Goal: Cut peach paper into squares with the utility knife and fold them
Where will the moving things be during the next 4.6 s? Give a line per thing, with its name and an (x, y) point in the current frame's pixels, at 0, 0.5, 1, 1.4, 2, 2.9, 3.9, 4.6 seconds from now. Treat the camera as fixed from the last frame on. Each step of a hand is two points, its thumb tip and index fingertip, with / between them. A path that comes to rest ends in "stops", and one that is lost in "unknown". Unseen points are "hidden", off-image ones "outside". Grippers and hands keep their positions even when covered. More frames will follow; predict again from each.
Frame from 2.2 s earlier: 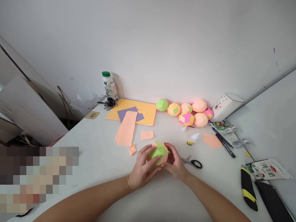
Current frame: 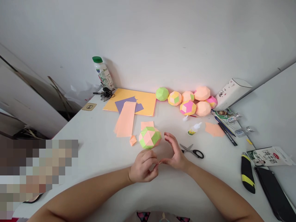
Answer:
green and peach paper ball: (150, 138) (150, 138) (150, 138) (150, 138) (150, 138) (165, 146) (167, 143) (186, 84)
left hand: (155, 164)/(158, 165) (156, 164)/(162, 160) (155, 160)/(159, 161) (157, 161)/(162, 160) (156, 162)/(159, 164) (151, 152)/(157, 145) (149, 145)/(152, 146) (154, 145)/(155, 148)
right hand: (160, 162)/(165, 136) (160, 162)/(165, 136) (162, 159)/(167, 135) (162, 159)/(166, 135) (160, 162)/(164, 137) (162, 161)/(169, 134) (163, 158)/(173, 133) (180, 89)/(194, 80)

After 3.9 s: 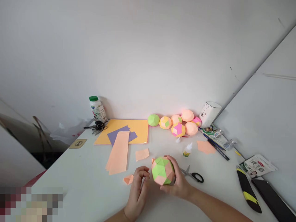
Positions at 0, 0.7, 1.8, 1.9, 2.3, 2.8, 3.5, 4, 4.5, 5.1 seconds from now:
green and peach paper ball: (163, 171) (172, 112) (174, 113) stops
pink and yellow paper ball: (178, 130) (178, 130) (177, 132) (177, 132) (172, 131) (160, 112) stops
left hand: (146, 178)/(149, 178) (151, 176)/(152, 180) (153, 180)/(154, 184) stops
right hand: (162, 190)/(168, 158) (168, 114)/(177, 106) (176, 129)/(178, 127) (176, 130)/(178, 127) (175, 134)/(172, 126) (162, 116)/(158, 107) (159, 121)/(154, 116) (182, 157)/(178, 146) (179, 139)/(178, 133) (181, 136)/(180, 137)

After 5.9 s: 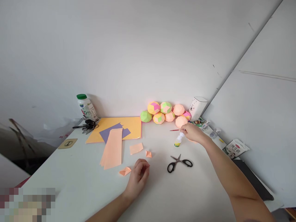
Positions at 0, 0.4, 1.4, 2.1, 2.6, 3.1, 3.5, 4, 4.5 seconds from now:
small glue bottle: (179, 141) (179, 141) (177, 139) (206, 142) (206, 145) stops
white glue cap: (182, 133) (180, 133) (180, 132) (211, 137) (211, 138) stops
small peach paper rectangle: (136, 148) (136, 148) (136, 148) (136, 148) (136, 148) (133, 148) (131, 149) (189, 147) (196, 152)
left hand: (148, 167)/(149, 171) (148, 168)/(149, 171) (148, 167)/(149, 170) (153, 175)/(155, 179) (156, 186)/(158, 179) (160, 190)/(159, 172) (160, 189)/(159, 171) (159, 187)/(159, 174) (118, 144)/(111, 145)
right hand: (184, 131)/(182, 134) (181, 131)/(179, 134) (176, 136)/(178, 128) (199, 144)/(208, 137) (204, 144)/(215, 136) (141, 151)/(135, 149) (135, 146)/(137, 152) (195, 151)/(192, 149) (161, 170)/(155, 164)

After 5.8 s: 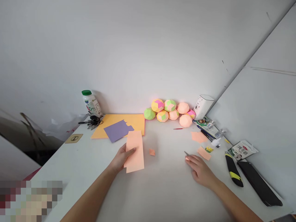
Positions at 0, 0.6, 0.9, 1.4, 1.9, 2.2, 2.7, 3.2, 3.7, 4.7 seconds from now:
black-handled scissors: (191, 157) (219, 170) stops
long peach paper strip: (135, 151) (141, 153) (140, 151) (139, 151) (139, 151) (139, 150) (139, 150) (140, 150) (135, 148) (132, 147)
stack of peach paper squares: (199, 137) (199, 136) (196, 135) (192, 133) (174, 146) (173, 146) (169, 155) (163, 163) (159, 143) (161, 137)
left hand: (136, 146)/(137, 144) (144, 150)/(151, 149) (143, 149)/(150, 148) (143, 148)/(150, 148) (142, 149)/(149, 148) (141, 149)/(149, 147) (141, 148)/(146, 147) (140, 148)/(143, 145) (137, 146)/(138, 144) (135, 145)/(136, 142)
right hand: (196, 169)/(185, 162) (190, 143)/(192, 138) unknown

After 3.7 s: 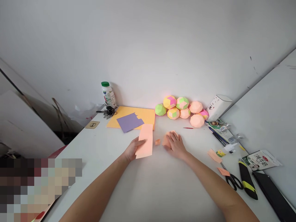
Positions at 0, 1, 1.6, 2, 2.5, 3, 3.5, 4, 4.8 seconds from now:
long peach paper strip: (145, 141) (143, 140) (138, 137) (153, 143) (171, 169) (171, 169) (169, 172) stops
creased peach paper strip: hidden hidden hidden hidden (160, 186) (159, 161) (141, 151) stops
stack of peach paper squares: (168, 140) (171, 135) stops
left hand: (148, 140)/(148, 138) (146, 138)/(146, 136) (140, 134)/(141, 131) (155, 138)/(153, 131) (169, 163)/(172, 168) (161, 155)/(161, 159) (134, 148)/(130, 137) (162, 178)/(173, 173) (161, 177)/(172, 171)
right hand: (164, 146)/(166, 136) (187, 158)/(192, 148) unknown

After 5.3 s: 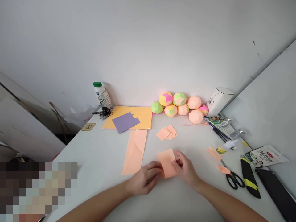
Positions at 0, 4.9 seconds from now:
long peach paper strip: (167, 163) (175, 179)

